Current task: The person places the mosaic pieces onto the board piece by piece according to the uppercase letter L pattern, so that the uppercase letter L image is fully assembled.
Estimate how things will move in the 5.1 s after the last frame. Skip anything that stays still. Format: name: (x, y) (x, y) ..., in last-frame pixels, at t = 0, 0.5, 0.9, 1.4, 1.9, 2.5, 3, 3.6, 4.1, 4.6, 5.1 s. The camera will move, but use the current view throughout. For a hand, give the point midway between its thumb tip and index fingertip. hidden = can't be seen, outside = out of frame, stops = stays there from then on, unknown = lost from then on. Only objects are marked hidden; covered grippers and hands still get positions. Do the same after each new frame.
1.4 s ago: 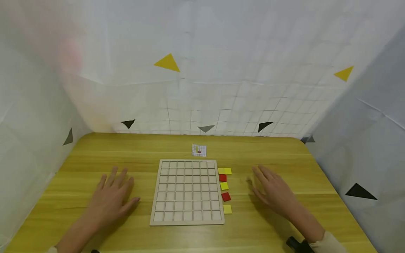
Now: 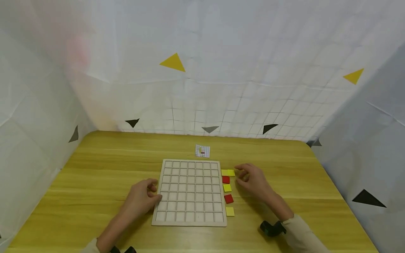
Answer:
yellow square mosaic tile: (232, 172) (231, 173) (231, 173) (232, 172) (231, 172) (224, 169) (217, 169) (209, 168) (200, 169) (192, 168) (185, 168)
right hand: (240, 174) (235, 173) (235, 173) (235, 173) (235, 172) (227, 171) (220, 170) (211, 169) (203, 170) (195, 169) (188, 170)

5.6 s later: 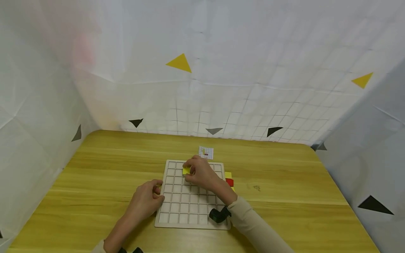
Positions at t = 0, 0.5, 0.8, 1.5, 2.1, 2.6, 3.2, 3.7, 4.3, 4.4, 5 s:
right hand: (189, 172) (188, 173) (189, 173) (189, 174) (192, 172) (204, 166) (220, 166) (227, 170) (232, 172) stops

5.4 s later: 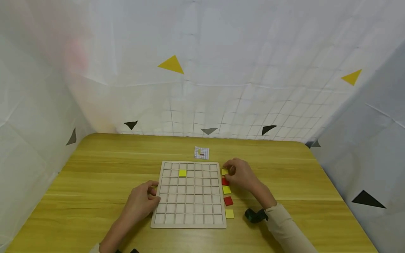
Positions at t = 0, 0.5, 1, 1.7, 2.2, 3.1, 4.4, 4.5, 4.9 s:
yellow square mosaic tile: (225, 171) (225, 171) (226, 170) (226, 168) (225, 166) (213, 168) (195, 173) (194, 173) (191, 175)
right hand: (229, 173) (228, 173) (229, 172) (229, 170) (227, 169) (216, 171) (198, 175) (197, 175) (193, 176)

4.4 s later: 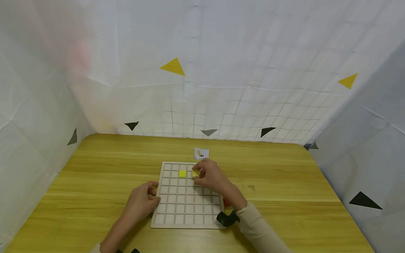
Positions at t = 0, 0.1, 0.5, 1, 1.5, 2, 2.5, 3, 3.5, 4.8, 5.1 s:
yellow square mosaic tile: (196, 174) (194, 174) (191, 175) (186, 178) (182, 180) stops
right hand: (198, 175) (197, 175) (194, 177) (188, 179) (184, 181) (184, 182) (184, 182) (184, 183) (186, 183) (201, 184) (204, 183)

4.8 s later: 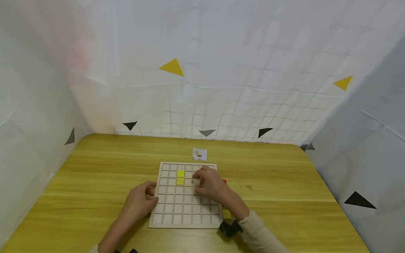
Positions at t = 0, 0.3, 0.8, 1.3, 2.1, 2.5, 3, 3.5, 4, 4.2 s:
right hand: (198, 184) (201, 183) (208, 184) (215, 185) (227, 191) (228, 192) (227, 192) (230, 192) stops

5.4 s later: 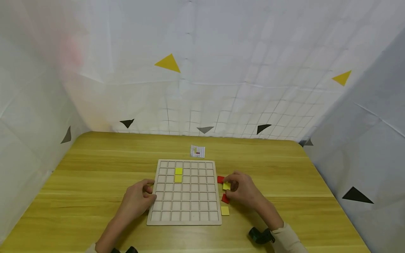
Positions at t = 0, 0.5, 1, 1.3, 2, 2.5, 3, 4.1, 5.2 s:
yellow square mosaic tile: (227, 186) (227, 186) (224, 185) (223, 185) (217, 185) (212, 185) (208, 185) (196, 187) (183, 187)
right hand: (229, 188) (229, 187) (228, 187) (225, 187) (219, 187) (214, 187) (210, 187) (199, 188) (186, 189)

